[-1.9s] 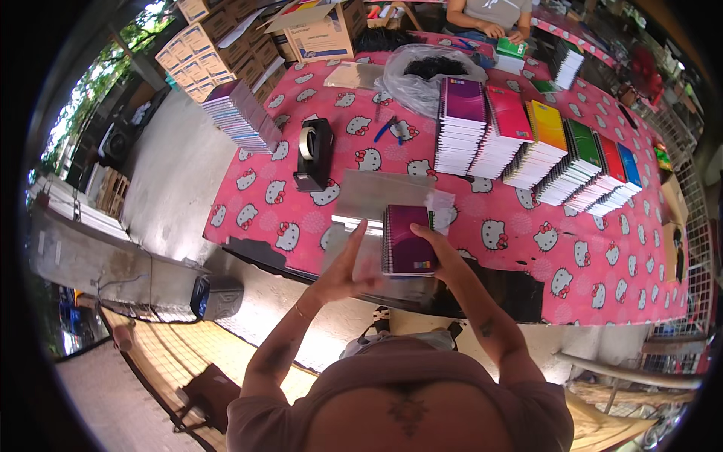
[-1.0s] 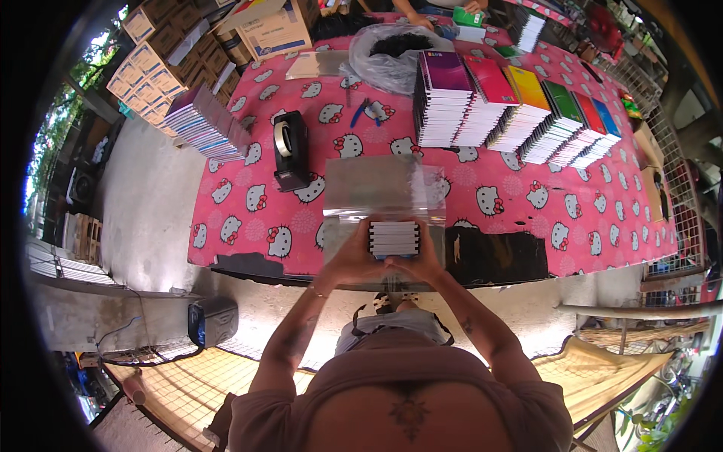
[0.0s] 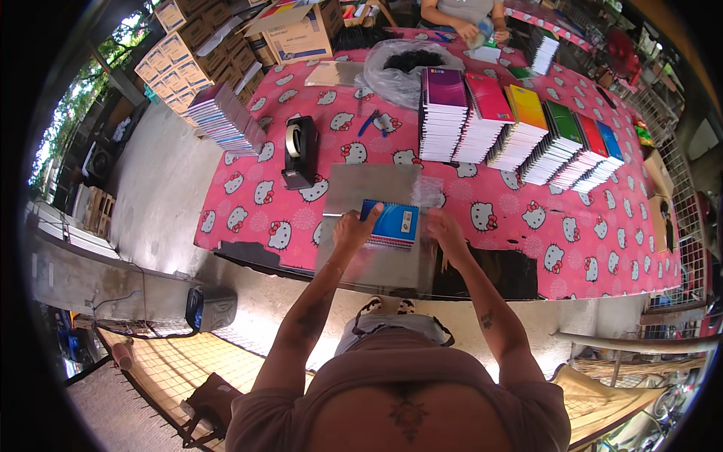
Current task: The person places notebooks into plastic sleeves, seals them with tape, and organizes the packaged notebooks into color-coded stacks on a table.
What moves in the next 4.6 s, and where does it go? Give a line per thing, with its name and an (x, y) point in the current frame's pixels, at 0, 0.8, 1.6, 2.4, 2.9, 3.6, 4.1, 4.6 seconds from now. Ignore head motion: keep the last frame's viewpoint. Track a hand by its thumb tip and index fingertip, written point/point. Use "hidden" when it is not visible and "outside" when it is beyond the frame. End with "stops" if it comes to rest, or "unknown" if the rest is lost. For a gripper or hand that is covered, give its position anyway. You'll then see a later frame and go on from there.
clear plastic wrapping sheet: (378, 228) (379, 238) (379, 235) (389, 223) (388, 211) (392, 214) (379, 220) (388, 221)
left hand: (381, 207)/(362, 223) (354, 270)/(353, 262) (348, 271)/(351, 266) (356, 213)/(359, 218) (381, 180)/(378, 181) (389, 202)/(396, 194) (379, 227)/(384, 212) (384, 233)/(390, 213)
right hand: (426, 223)/(426, 211) (409, 273)/(410, 267) (398, 273)/(404, 263) (426, 222)/(425, 225) (370, 253)/(372, 229) (375, 252)/(374, 229) (417, 223)/(423, 205) (398, 247)/(398, 221)

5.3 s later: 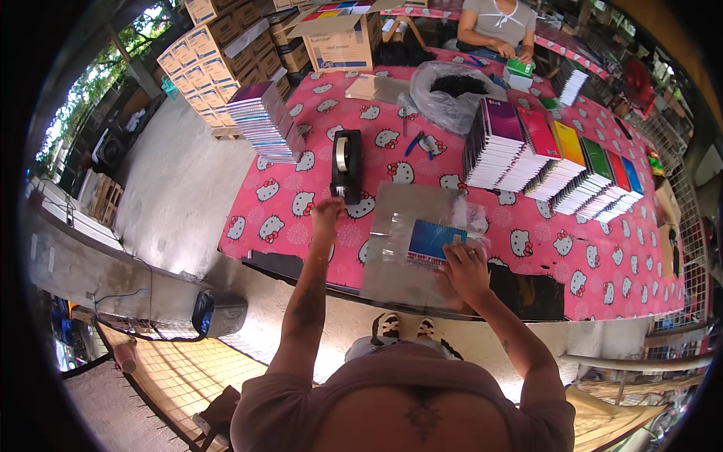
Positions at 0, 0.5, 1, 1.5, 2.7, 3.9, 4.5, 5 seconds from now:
left hand: (335, 198)/(337, 200) (450, 242)/(432, 244) (450, 263)/(452, 252) (349, 185)/(342, 176) (410, 229)/(419, 223) (437, 239)/(441, 220) (443, 241)/(443, 231) (435, 239)/(437, 228)
right hand: (445, 268)/(447, 248) (447, 273)/(452, 252) (462, 210)/(454, 212) (461, 253)/(460, 235) (430, 256)/(435, 232) (451, 237)/(449, 219) (450, 251)/(453, 238) (447, 242)/(451, 232)

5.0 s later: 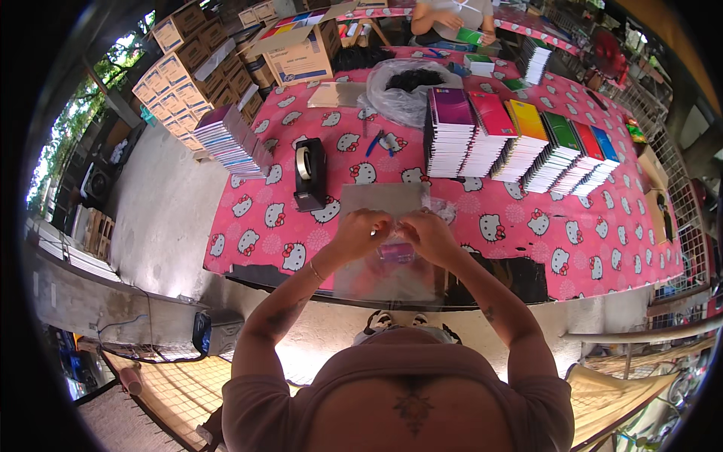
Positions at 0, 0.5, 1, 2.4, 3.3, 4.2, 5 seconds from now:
clear plastic wrapping sheet: (396, 241) (396, 233) (399, 234) (395, 239) (408, 251) (389, 252) (403, 253)
left hand: (389, 234)/(389, 222) (396, 220)/(394, 217) (301, 188)/(302, 189) (407, 248)/(396, 217) (308, 183)/(305, 190) (379, 241)/(386, 234) (415, 226)/(419, 202)
right hand: (400, 235)/(403, 225) (403, 227)/(407, 215) (404, 226)/(410, 214) (394, 264)/(385, 265) (387, 253)/(394, 235) (386, 265)/(391, 242) (413, 276)/(404, 254)

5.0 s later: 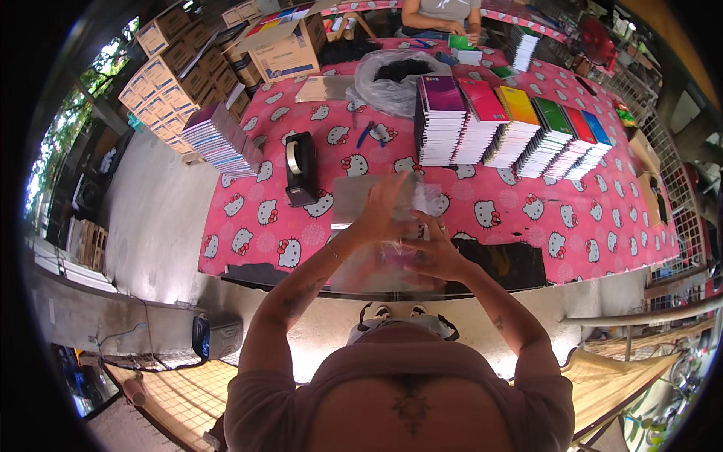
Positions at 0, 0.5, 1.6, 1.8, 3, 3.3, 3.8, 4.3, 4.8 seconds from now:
stack of spiral notebooks: (400, 245) (402, 244) (399, 247) (401, 241) (403, 239) (405, 234) (398, 237) (180, 105) (188, 112)
clear plastic wrapping sheet: (400, 243) (400, 242) (399, 242) (400, 238) (403, 236) (405, 231) (398, 237) (180, 105) (188, 112)
left hand: (410, 214)/(413, 190) (390, 242)/(397, 220) (394, 241)/(389, 231) (400, 235)/(395, 215) (317, 194)/(314, 192) (398, 220)/(394, 213) (391, 262)/(383, 229) (172, 106)/(177, 124) (169, 122)/(176, 138)
right hand: (410, 265)/(401, 243) (407, 244)/(403, 222) (405, 241)/(406, 232) (408, 233)/(410, 213) (406, 226)/(410, 209) (406, 228)/(409, 208) (401, 250)/(417, 211) (413, 237)/(425, 212) (462, 259)/(466, 246)

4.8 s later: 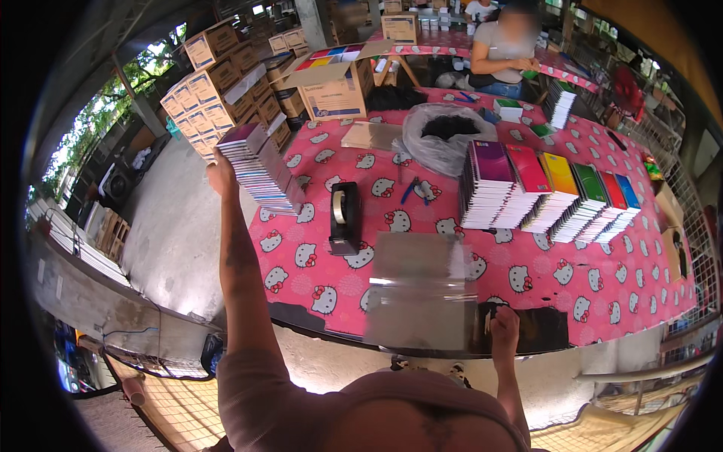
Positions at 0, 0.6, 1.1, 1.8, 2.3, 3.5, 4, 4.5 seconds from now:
blue spiral notebook: (627, 191) (627, 191) (611, 272) (593, 310) (593, 310) hidden hidden hidden
red spiral notebook: (612, 190) (612, 190) (612, 247) (585, 300) hidden hidden hidden hidden
yellow spiral notebook: (558, 174) (558, 174) (558, 174) (573, 226) (597, 294) hidden hidden hidden
pink spiral notebook: (526, 168) (526, 168) (526, 168) (573, 197) (604, 299) (604, 299) (604, 299) hidden
yellow spiral notebook: hidden hidden hidden (571, 179) (571, 179) (574, 295) (575, 280) (565, 276)
pink spiral notebook: hidden hidden hidden (565, 170) (565, 170) (567, 177) (582, 304) (570, 302)
left hand: (220, 145)/(225, 162) (605, 233)/(609, 215) (598, 272)/(612, 263) (545, 231)/(560, 212) (597, 211)/(601, 192) (543, 200)/(549, 185) (584, 286)/(571, 290) (471, 165)/(449, 162)
right hand: (494, 321)/(499, 310) (620, 228)/(636, 209) (612, 280)/(615, 272) (578, 261)/(574, 246) (617, 217)/(623, 197) (576, 292)/(588, 276) (577, 293)/(582, 282) (567, 299)/(573, 289)

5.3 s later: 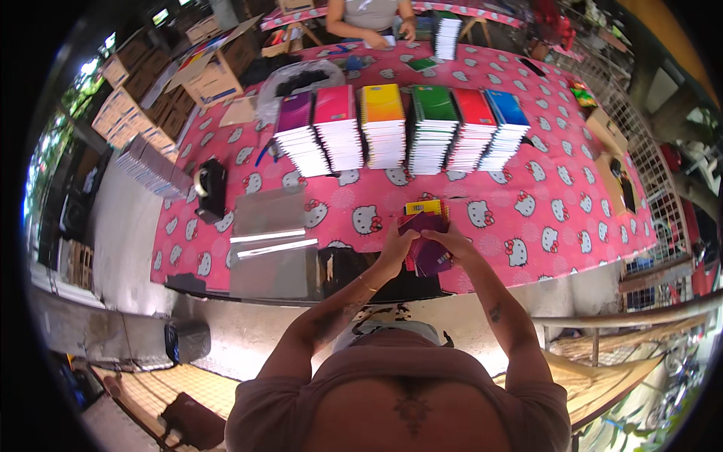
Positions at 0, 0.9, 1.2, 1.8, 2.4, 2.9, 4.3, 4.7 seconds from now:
stack of spiral notebooks: hidden (273, 260) (274, 263) (272, 266) (293, 234) (287, 238) (278, 238) (280, 239)
clear plastic wrapping sheet: (272, 243) (272, 243) (272, 243) (272, 243) (272, 243) (272, 243) (281, 231) (283, 227)
left hand: (418, 232)/(410, 218) (275, 280)/(258, 243) (279, 286)/(266, 252) (275, 270)/(255, 248) (278, 219)/(273, 238) (254, 227)/(263, 240) (281, 203)/(280, 203) (285, 200)/(286, 195)
right hand: (425, 228)/(427, 224) (268, 280)/(286, 236) (269, 285)/(281, 243) (278, 283)/(284, 243) (316, 235)/(324, 217) (309, 237)/(311, 232) (268, 273)/(266, 248) (271, 274)/(267, 250)

